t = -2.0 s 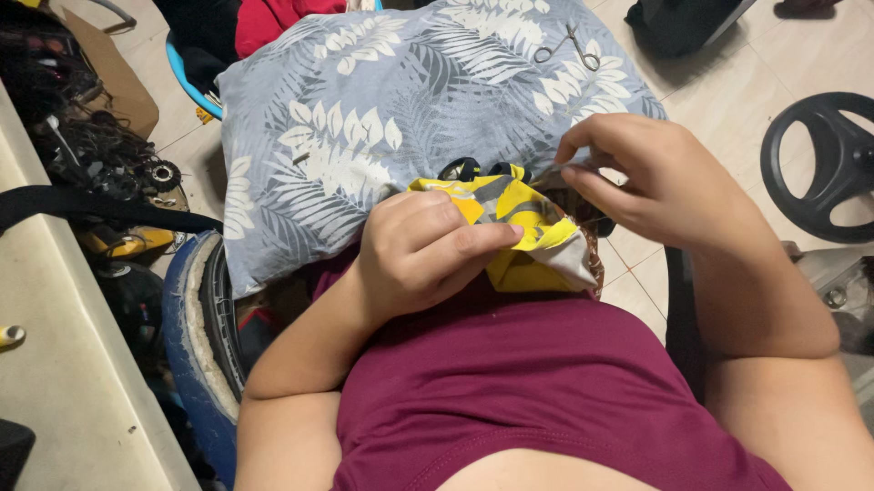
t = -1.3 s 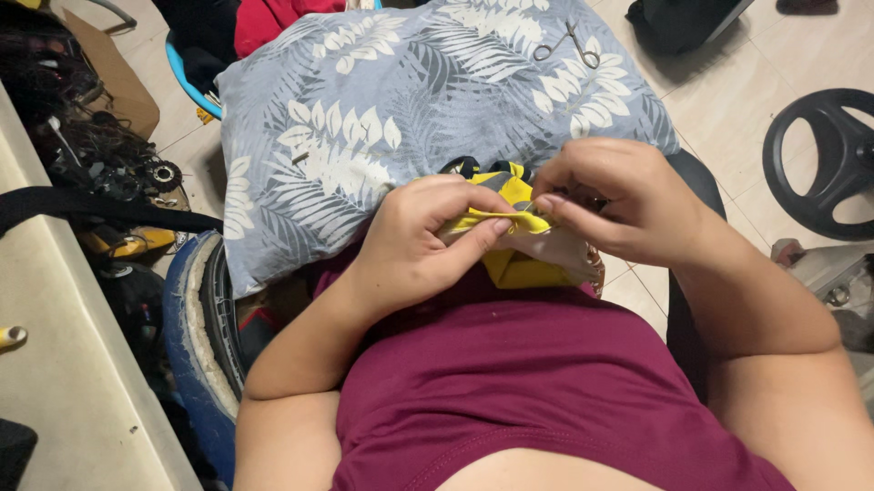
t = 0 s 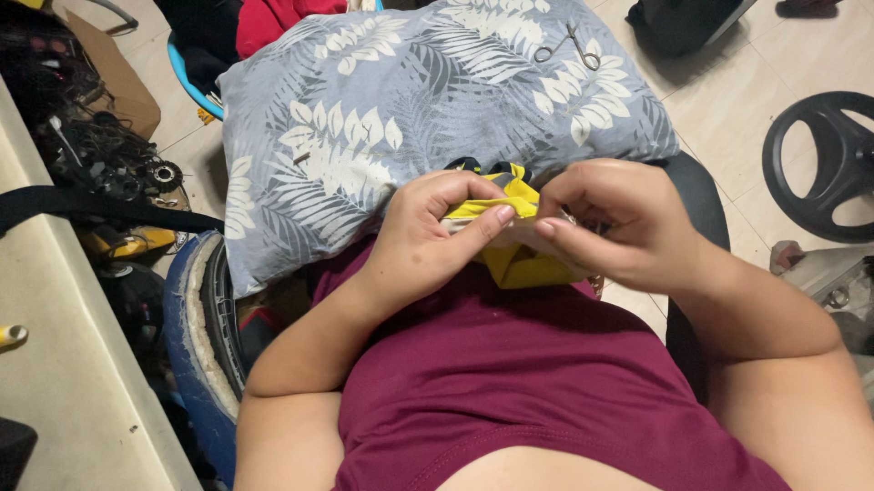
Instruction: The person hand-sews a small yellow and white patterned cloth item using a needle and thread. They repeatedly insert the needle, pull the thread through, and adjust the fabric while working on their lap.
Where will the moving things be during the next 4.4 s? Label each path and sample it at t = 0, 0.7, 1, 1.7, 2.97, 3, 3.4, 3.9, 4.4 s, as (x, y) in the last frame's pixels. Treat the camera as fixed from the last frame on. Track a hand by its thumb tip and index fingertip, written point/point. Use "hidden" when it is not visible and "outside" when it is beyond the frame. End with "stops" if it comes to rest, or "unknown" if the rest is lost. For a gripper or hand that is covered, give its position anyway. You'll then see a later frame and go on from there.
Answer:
sewing needle with yellow thread: (535, 222) (549, 209) (524, 194) (526, 235) (526, 200) (526, 200) (521, 198) (533, 205) hidden
left hand: (505, 215)/(501, 208) (504, 211)/(497, 204) (510, 227)/(514, 214) (495, 257)/(509, 248) (508, 243)/(509, 235) (508, 244)/(509, 235) (510, 244)/(513, 234) (511, 235)/(511, 220) (503, 243)/(512, 234)
right hand: (547, 229)/(549, 222) (567, 242)/(568, 209) (547, 189)/(531, 184) (546, 246)/(534, 225) (541, 197)/(535, 182) (541, 196)/(535, 181) (534, 197)/(526, 178) (555, 212)/(515, 183) (587, 213)/(561, 205)

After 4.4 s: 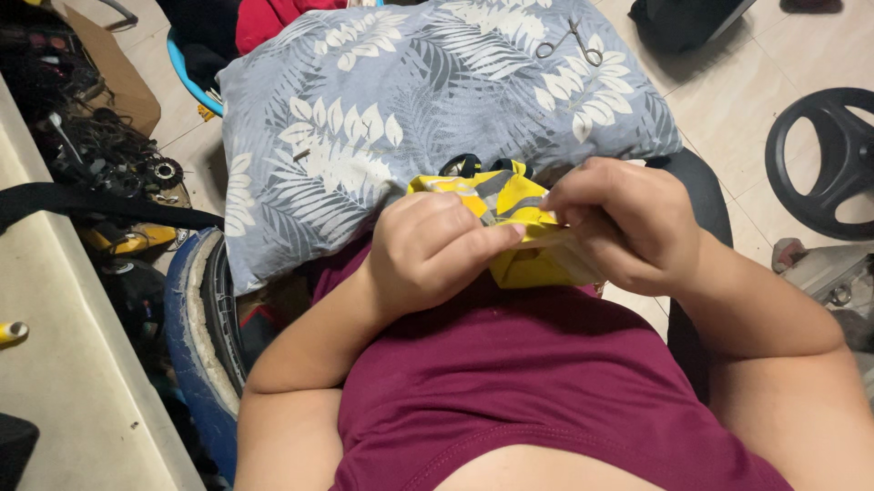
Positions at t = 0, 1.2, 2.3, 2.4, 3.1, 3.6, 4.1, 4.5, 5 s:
yellow and white patterned cloth: (527, 229) (506, 225) (536, 240) (537, 240) (541, 234) (535, 236) (520, 227) (512, 217) (516, 228)
sewing needle with yellow thread: hidden hidden (540, 217) (539, 216) (532, 221) (529, 225) (536, 208) (573, 197) (545, 198)
left hand: (503, 240)/(512, 231) (497, 263)/(522, 261) (518, 243)/(527, 225) (520, 240)/(527, 224) (520, 226)/(521, 214) (518, 213)/(512, 200) (512, 187)/(503, 183) (504, 172)/(491, 166) (512, 191)/(500, 186)
right hand: (587, 210)/(562, 202) (569, 221)/(553, 224) (555, 223)/(549, 218) (555, 222)/(549, 217) (550, 203)/(541, 194) (552, 191)/(563, 177) (542, 215)/(550, 202) (594, 197)/(580, 205) (527, 206)/(538, 179)

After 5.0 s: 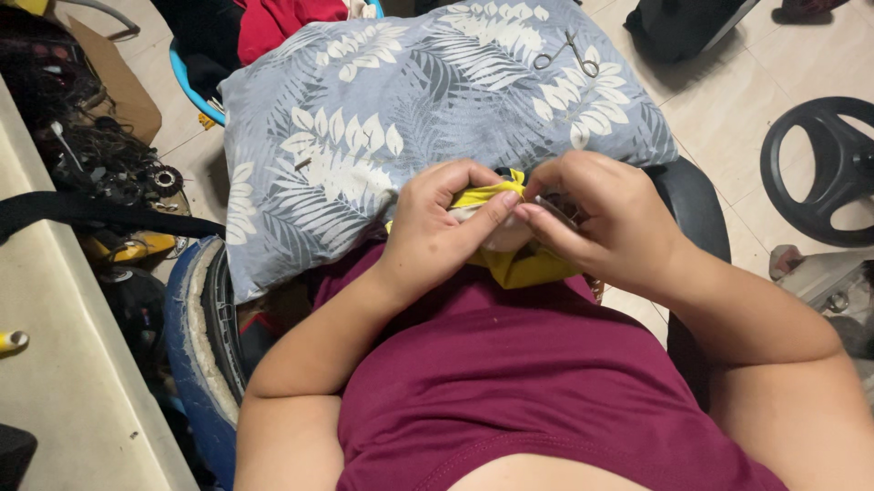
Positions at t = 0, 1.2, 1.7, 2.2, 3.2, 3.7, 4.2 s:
sewing needle with yellow thread: (544, 206) (520, 202) (553, 274) (565, 277) (527, 268) (517, 322) (521, 296)
left hand: (510, 200)/(499, 195) (510, 202)/(499, 193) (499, 186)/(489, 180) (496, 180)/(492, 169) (494, 220)/(495, 205) (481, 266)/(509, 275) (501, 218)/(496, 202)
right hand: (525, 214)/(536, 188) (531, 209)/(527, 205) (580, 292)/(592, 294) (585, 284)/(590, 283) (554, 241)/(557, 234) (553, 262)/(575, 250) (550, 221)/(561, 206)

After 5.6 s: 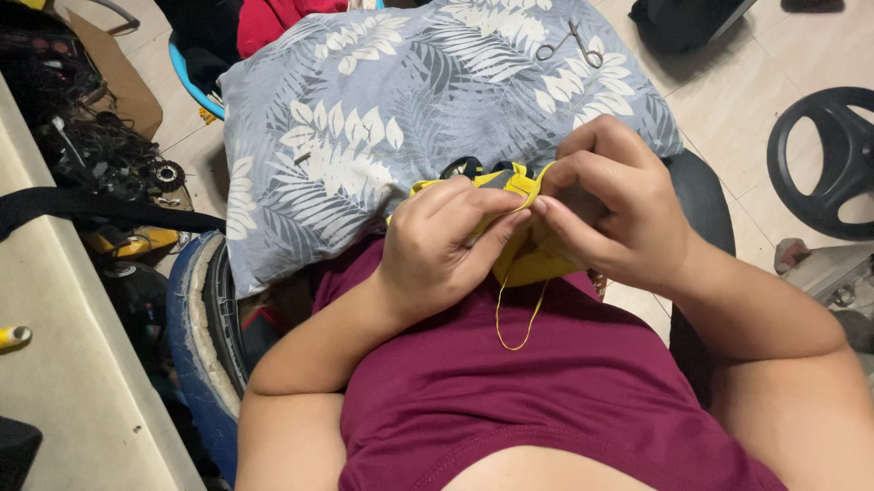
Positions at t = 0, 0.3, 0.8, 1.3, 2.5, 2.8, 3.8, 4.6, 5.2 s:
yellow and white patterned cloth: (530, 235) (540, 233) (536, 237) (535, 235) (511, 220) (505, 217) (501, 235) (486, 223) (508, 242)
sewing needle with yellow thread: (524, 286) (523, 287) (521, 201) (563, 153) (532, 236) (527, 234) (518, 195) (510, 242) (513, 208)
left hand: (518, 216)/(514, 204) (504, 215)/(501, 197) (504, 215)/(502, 198) (507, 239)/(514, 229) (503, 248)/(519, 239) (508, 249)/(512, 239) (476, 260)/(491, 255) (486, 255)/(492, 246) (489, 253)/(489, 243)
right hand: (544, 205)/(550, 185) (575, 169)/(561, 168) (539, 195)/(535, 192) (596, 142)/(581, 141) (544, 240)/(531, 230) (539, 231)/(537, 231) (537, 182)/(534, 173) (524, 249)/(510, 231) (530, 204)/(524, 184)

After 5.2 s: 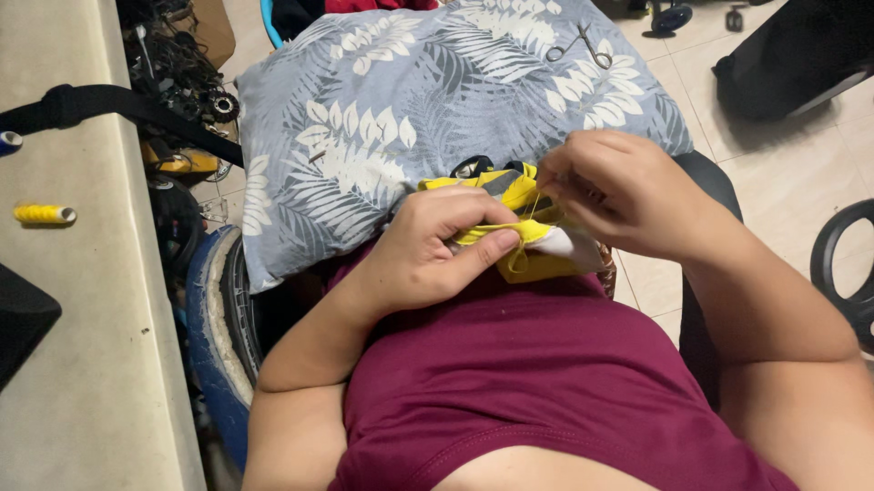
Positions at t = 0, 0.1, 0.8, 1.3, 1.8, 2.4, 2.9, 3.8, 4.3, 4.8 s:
yellow and white patterned cloth: (530, 232) (530, 232) (542, 231) (546, 235) (553, 226) (526, 222) (516, 224) (543, 233) (555, 237) (556, 235)
sewing needle with yellow thread: (537, 200) (537, 198) (537, 173) (546, 201) hidden hidden hidden hidden (559, 219) (555, 210)
left hand: (510, 242)/(511, 232) (514, 247)/(514, 238) (519, 245)/(522, 234) (533, 236)/(529, 220) (523, 223)/(520, 209) (512, 262)/(541, 254) (513, 266)/(549, 277) (534, 254)/(534, 233) (541, 240)/(546, 225) (541, 233)/(541, 222)
right hand: (554, 198)/(550, 177) (550, 193)/(550, 173) (549, 174)/(543, 156) (565, 203)/(535, 180) (609, 173)/(590, 153) (586, 216)/(583, 214) (579, 239)/(581, 230) (583, 220)/(576, 216) (577, 226)/(573, 219) (576, 216)/(568, 200)

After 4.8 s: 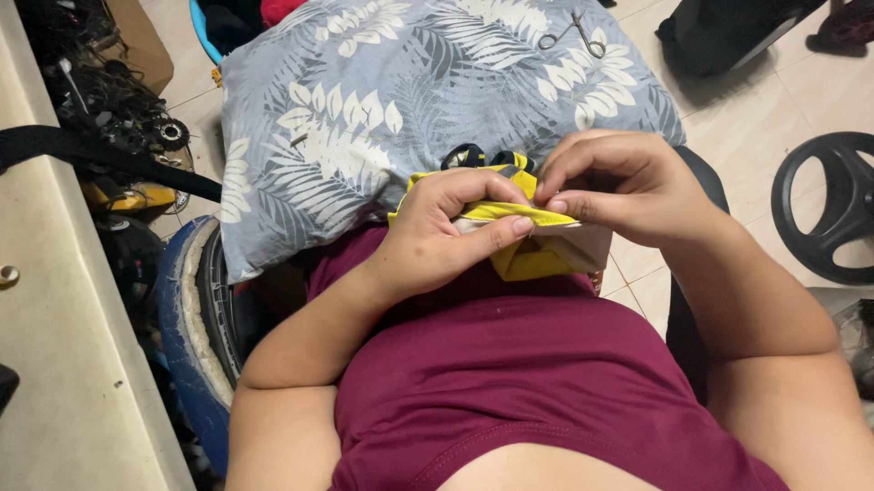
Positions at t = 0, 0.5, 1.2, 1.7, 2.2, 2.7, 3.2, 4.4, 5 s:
yellow and white patterned cloth: (538, 229) (523, 228) (513, 213) (514, 222) (518, 218) (513, 211) (524, 213) (521, 216) (516, 207)
sewing needle with yellow thread: (537, 205) (539, 214) (596, 192) (524, 193) (543, 209) (577, 266) (542, 181) (542, 198) (572, 224)
left hand: (522, 227)/(523, 216) (521, 214)/(520, 204) (510, 178)/(499, 172) (516, 182)/(505, 175) (511, 182)/(500, 176) (498, 167)/(488, 165) (509, 170)/(498, 166) (511, 178)/(502, 173) (499, 158)/(490, 153)
right hand: (557, 210)/(549, 194) (550, 219)/(561, 198) (618, 190)/(609, 192) (527, 202)/(546, 166) (561, 213)/(560, 211) (607, 293)/(606, 290) (553, 191)/(557, 176) (559, 205)/(555, 204) (598, 238)/(598, 229)

